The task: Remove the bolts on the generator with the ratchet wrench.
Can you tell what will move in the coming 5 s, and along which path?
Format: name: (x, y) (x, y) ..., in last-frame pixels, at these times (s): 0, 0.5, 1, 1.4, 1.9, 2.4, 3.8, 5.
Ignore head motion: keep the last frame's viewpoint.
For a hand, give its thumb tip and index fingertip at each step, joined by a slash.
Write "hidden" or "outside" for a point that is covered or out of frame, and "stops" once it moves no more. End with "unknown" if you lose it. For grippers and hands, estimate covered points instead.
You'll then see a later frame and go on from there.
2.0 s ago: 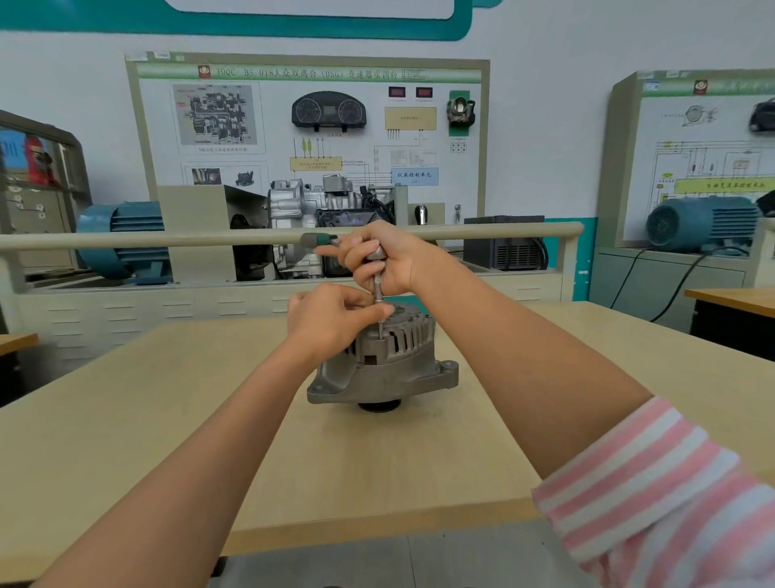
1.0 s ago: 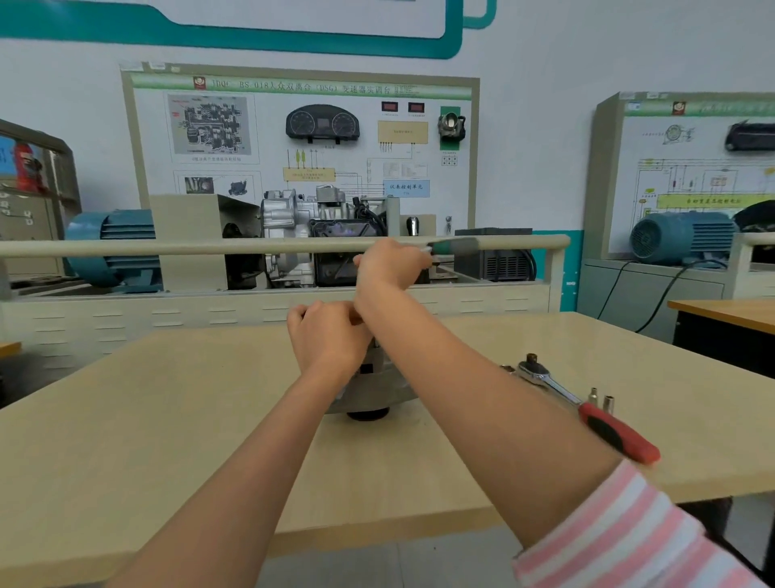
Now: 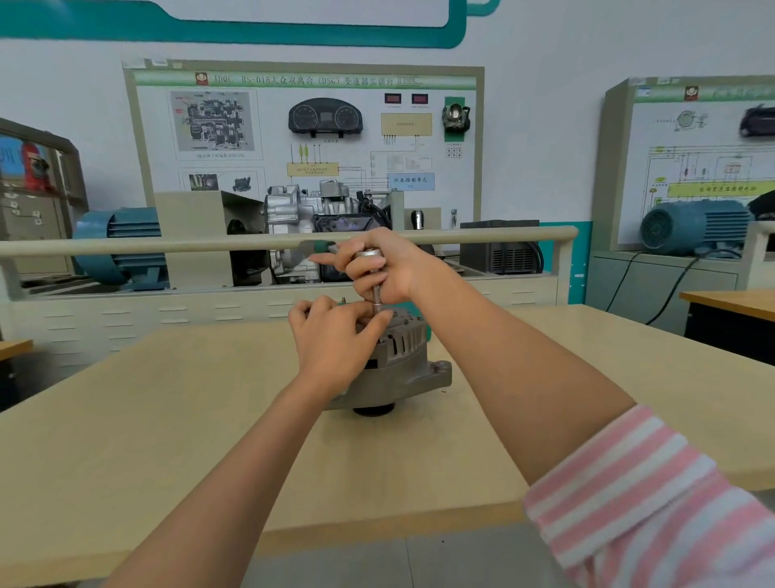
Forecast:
green-handled ratchet wrench: (364, 253) (395, 243) (372, 257) (368, 257) (374, 254) stops
gray metal generator (alternator): (385, 364) (381, 374) (380, 358) (380, 355) (378, 342) (375, 326) (366, 317) (366, 317)
left hand: (385, 301)/(372, 330) (375, 320)/(364, 333) (411, 378)/(362, 305) (407, 367)/(363, 304) (404, 356)/(363, 299) (400, 342)/(363, 293) (381, 295)/(382, 294) (383, 295)/(381, 298)
right hand: (340, 254)/(312, 265) (382, 244)/(373, 241) (364, 251)/(361, 250) (362, 247)/(359, 248) (362, 245)/(363, 244) (361, 245)/(360, 242) (377, 248)/(366, 239) (366, 242)/(351, 242)

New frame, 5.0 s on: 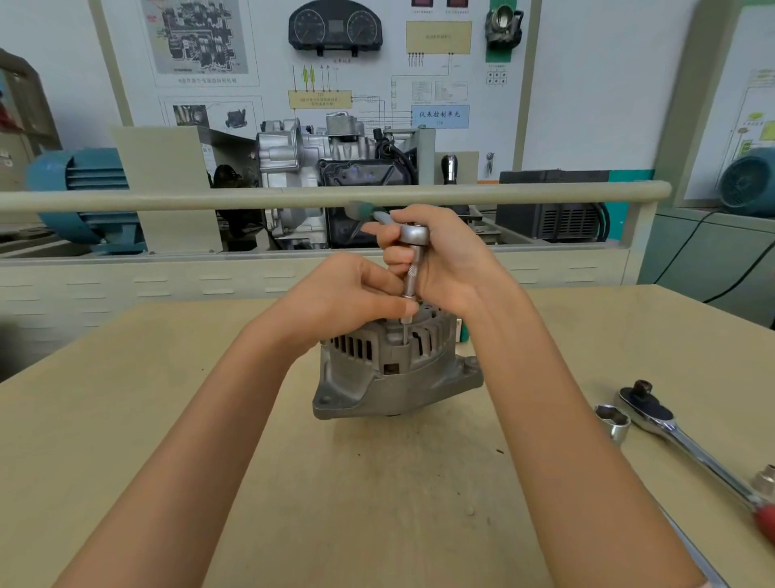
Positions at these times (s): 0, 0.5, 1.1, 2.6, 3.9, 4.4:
green-handled ratchet wrench: (411, 235) (409, 234) (425, 209) (432, 215) (417, 216) (390, 228)
left hand: (415, 309)/(411, 311) (417, 307)/(414, 305) (382, 303)/(378, 306) (402, 304)/(400, 304) (386, 302)/(387, 317) (424, 311)/(409, 318)
right hand: (388, 219)/(364, 216) (403, 224)/(391, 220) (397, 213)/(407, 214) (406, 209)/(411, 214) (402, 209)/(406, 202) (383, 207)/(383, 224)

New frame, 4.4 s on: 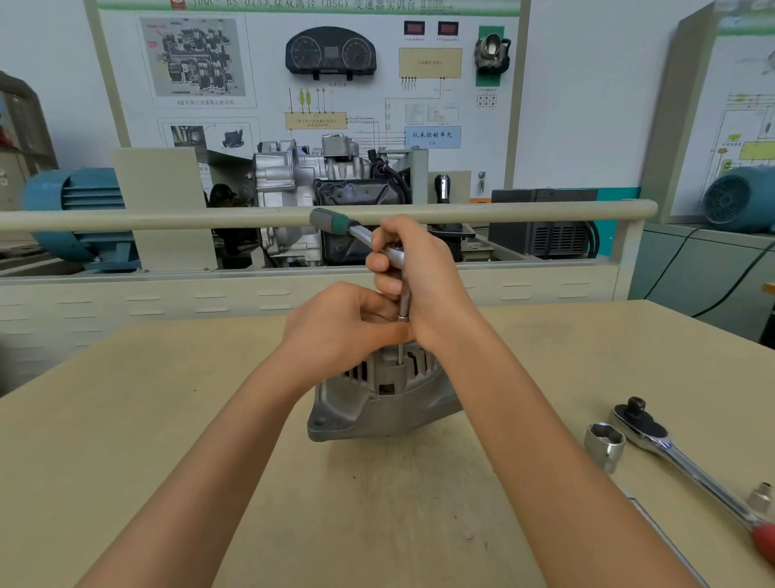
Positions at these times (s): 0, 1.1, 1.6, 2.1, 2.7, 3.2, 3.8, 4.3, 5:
green-handled ratchet wrench: (385, 251) (411, 255) (447, 238) (390, 235) (395, 254) (396, 255) (391, 255) (425, 221) (380, 246)
left hand: (419, 332)/(405, 338) (422, 330)/(431, 325) (400, 325)/(410, 335) (405, 328)/(413, 340) (415, 327)/(410, 331) (411, 326)/(417, 320) (413, 326)/(408, 329) (394, 319)/(391, 326) (405, 324)/(397, 327)
right hand: (378, 230)/(378, 247) (396, 234)/(396, 245) (396, 236)/(391, 244) (400, 224)/(379, 243) (391, 229)/(370, 236) (391, 244)/(369, 233) (396, 236)/(370, 232) (402, 220)/(378, 223) (388, 232)/(358, 230)

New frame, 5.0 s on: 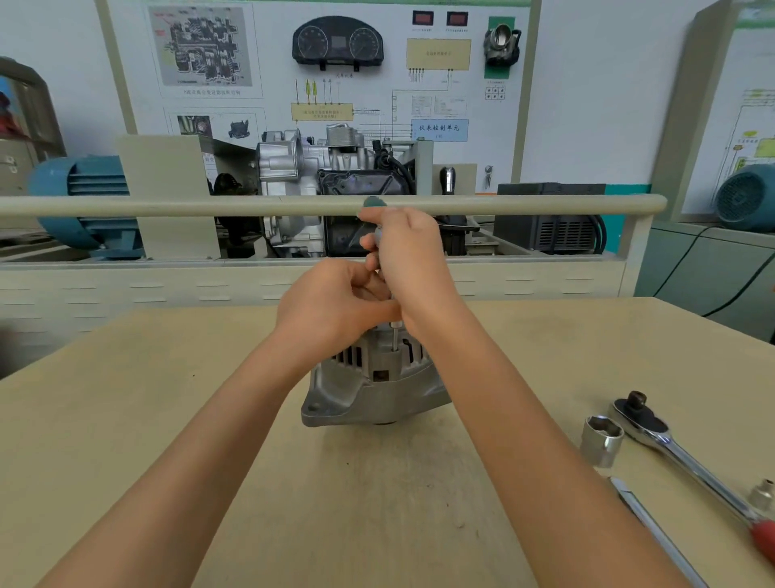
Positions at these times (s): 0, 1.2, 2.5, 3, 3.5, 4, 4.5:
green-handled ratchet wrench: (377, 230) (389, 239) (386, 241) (395, 238) (452, 213) (507, 210) (511, 213)
long steel bolt: (395, 338) (395, 338) (395, 338) (395, 342) (393, 334) (389, 314) (246, 339)
left hand: (400, 310)/(392, 313) (409, 321)/(408, 316) (407, 314)/(405, 311) (409, 333)/(395, 331) (411, 325)/(404, 322) (406, 277)/(408, 272) (256, 308)/(263, 311)
right hand: (385, 216)/(354, 214) (369, 224)/(346, 215) (371, 222)/(345, 207) (373, 219)/(352, 207) (439, 190)/(428, 161) (497, 185)/(491, 159) (504, 184)/(500, 173)

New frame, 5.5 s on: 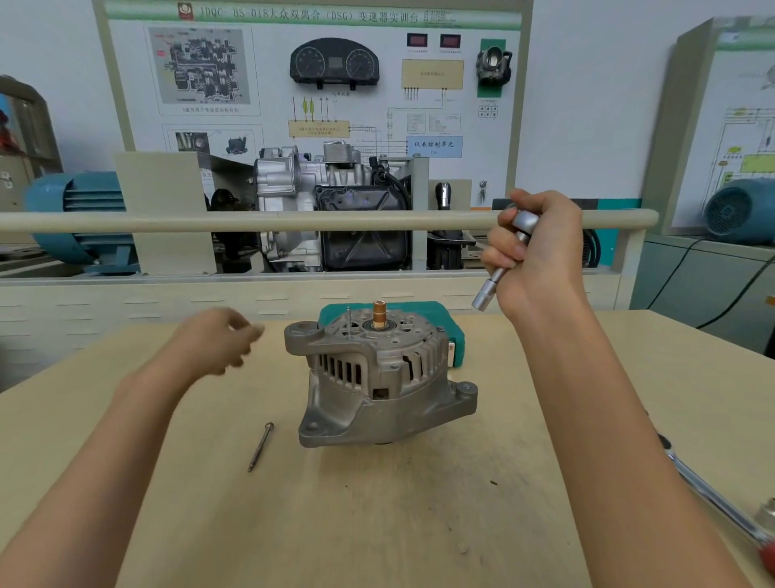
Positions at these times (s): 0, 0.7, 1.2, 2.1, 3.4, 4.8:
green-handled ratchet wrench: (519, 230) (514, 237) (512, 239) (469, 265) (419, 279) (423, 280)
left hand: (263, 322)/(256, 334) (337, 292)/(325, 339) (294, 269)/(293, 299) (325, 310)/(300, 307) (412, 335)/(430, 335) (422, 336)/(434, 342)
right hand: (512, 206)/(510, 197) (507, 218)/(505, 204) (500, 219)/(496, 205) (458, 247)/(453, 236) (422, 269)/(418, 243) (407, 267)/(407, 243)

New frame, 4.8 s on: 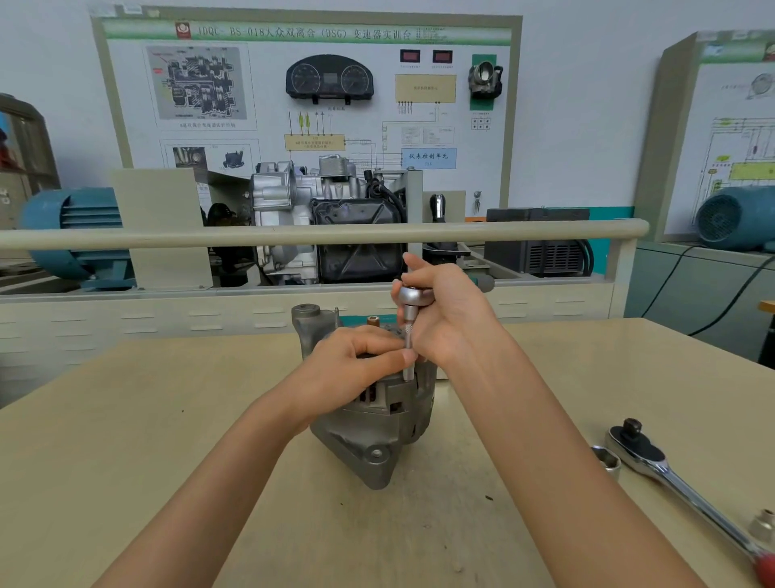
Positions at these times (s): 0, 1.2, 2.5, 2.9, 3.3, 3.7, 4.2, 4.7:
green-handled ratchet wrench: (415, 297) (406, 298) (422, 289) (390, 298) (464, 286) (387, 301) (448, 277) (378, 302)
gray metal generator (alternator): (378, 406) (376, 406) (365, 411) (372, 411) (356, 417) (371, 412) (358, 418) (371, 413)
left hand: (415, 353)/(428, 358) (412, 354)/(425, 353) (400, 362)/(418, 365) (400, 365)/(406, 373) (375, 373)/(394, 405) (402, 363)/(414, 369) (378, 372)/(393, 407) (404, 367)/(420, 367)
right hand: (400, 283)/(399, 261) (402, 293)/(400, 278) (410, 284)/(424, 254) (369, 284)/(351, 268) (412, 277)/(418, 266) (372, 288)/(356, 276) (407, 270)/(402, 267) (356, 281)/(339, 280)

